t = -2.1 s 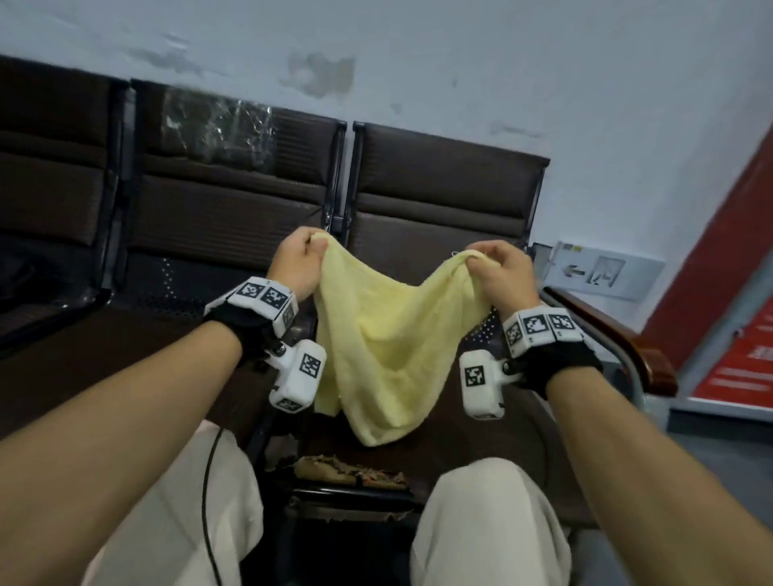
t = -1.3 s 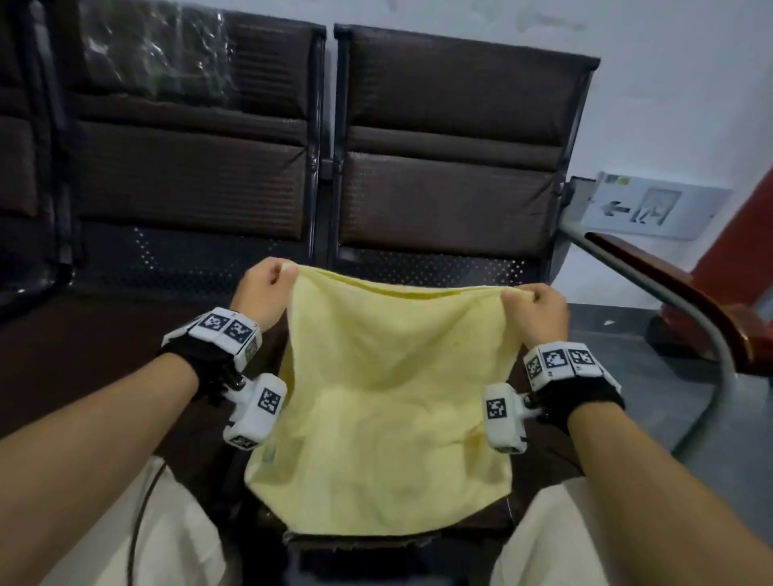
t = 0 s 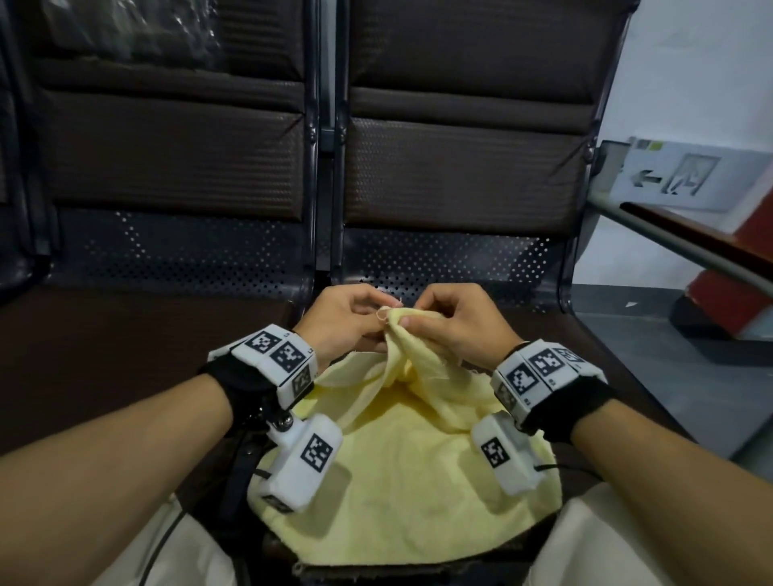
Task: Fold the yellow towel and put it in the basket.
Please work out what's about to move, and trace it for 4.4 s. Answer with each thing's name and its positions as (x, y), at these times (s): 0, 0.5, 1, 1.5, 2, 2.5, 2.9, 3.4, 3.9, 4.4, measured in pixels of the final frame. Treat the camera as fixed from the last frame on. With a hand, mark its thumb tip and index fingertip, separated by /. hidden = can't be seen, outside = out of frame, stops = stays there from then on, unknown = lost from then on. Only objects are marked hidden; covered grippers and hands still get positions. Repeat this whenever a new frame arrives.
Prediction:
pale yellow towel: (405, 453) (400, 454) (401, 437) (402, 434) (405, 429) (471, 288) (502, 329) (447, 203) (474, 490) (448, 429)
left hand: (396, 316)/(400, 310) (393, 323)/(402, 312) (354, 305)/(361, 299) (348, 299)/(350, 292) (357, 301)/(367, 285) (339, 68)/(358, 74) (355, 76)/(370, 88) (381, 19)/(416, 18) (383, 407)/(415, 402) (385, 346)/(400, 337)
right hand: (397, 319)/(411, 322) (399, 316)/(410, 328) (443, 328)/(465, 329) (451, 325)/(472, 311) (477, 309)/(470, 300) (604, 39)/(603, 41) (622, 29)/(664, 81) (540, 150)/(540, 111) (531, 473)/(537, 461) (502, 377)/(499, 360)

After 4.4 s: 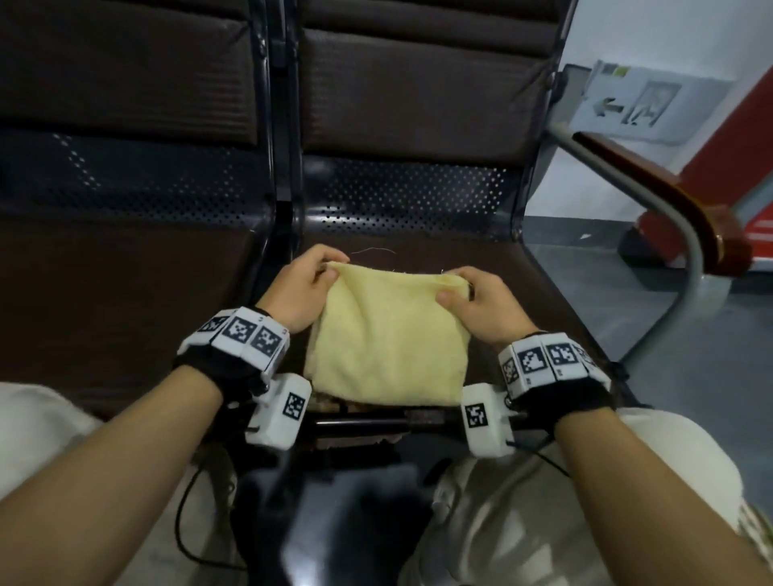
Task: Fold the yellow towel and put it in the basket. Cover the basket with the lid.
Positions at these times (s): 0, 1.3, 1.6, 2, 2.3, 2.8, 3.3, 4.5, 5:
pale yellow towel: (389, 336) (389, 354) (383, 337) (376, 336) (376, 350) (492, 405) outside outside outside
left hand: (334, 267)/(348, 260) (345, 347)/(354, 341) (334, 313)/(338, 310) (331, 313)/(334, 309) (357, 314)/(345, 318) (495, 447)/(496, 395) outside outside outside
right hand: (436, 293)/(436, 279) (432, 386)/(426, 349) (416, 325)/(422, 325) (405, 312)/(439, 318) (404, 319)/(432, 317) (563, 347)/(580, 317) outside outside outside

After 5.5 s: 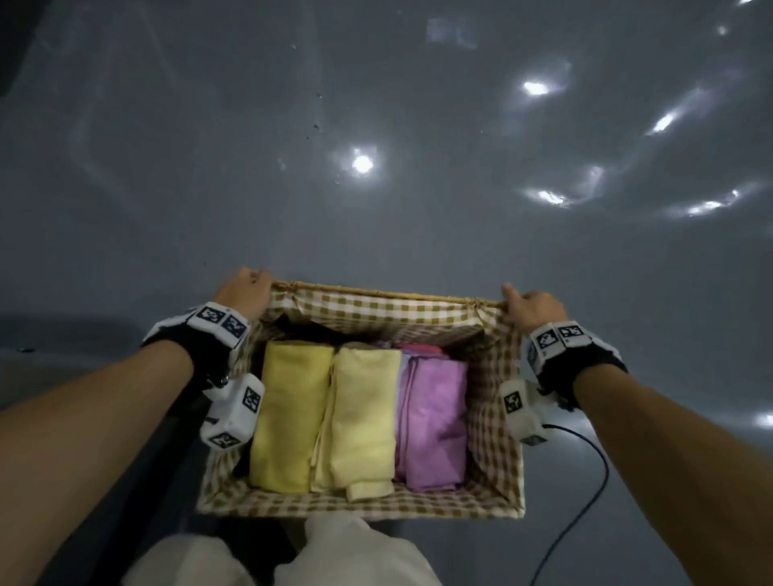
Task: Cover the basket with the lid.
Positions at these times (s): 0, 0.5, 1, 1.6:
woven wicker basket lid: (389, 292) (388, 224) (403, 188) (381, 406)
left hand: (267, 270)/(261, 277) (264, 264)/(265, 246) (209, 173)/(224, 198) (231, 435)/(231, 392)
right hand: (506, 287)/(516, 311) (506, 286)/(499, 290) (608, 225)/(547, 236) (552, 443)/(552, 416)

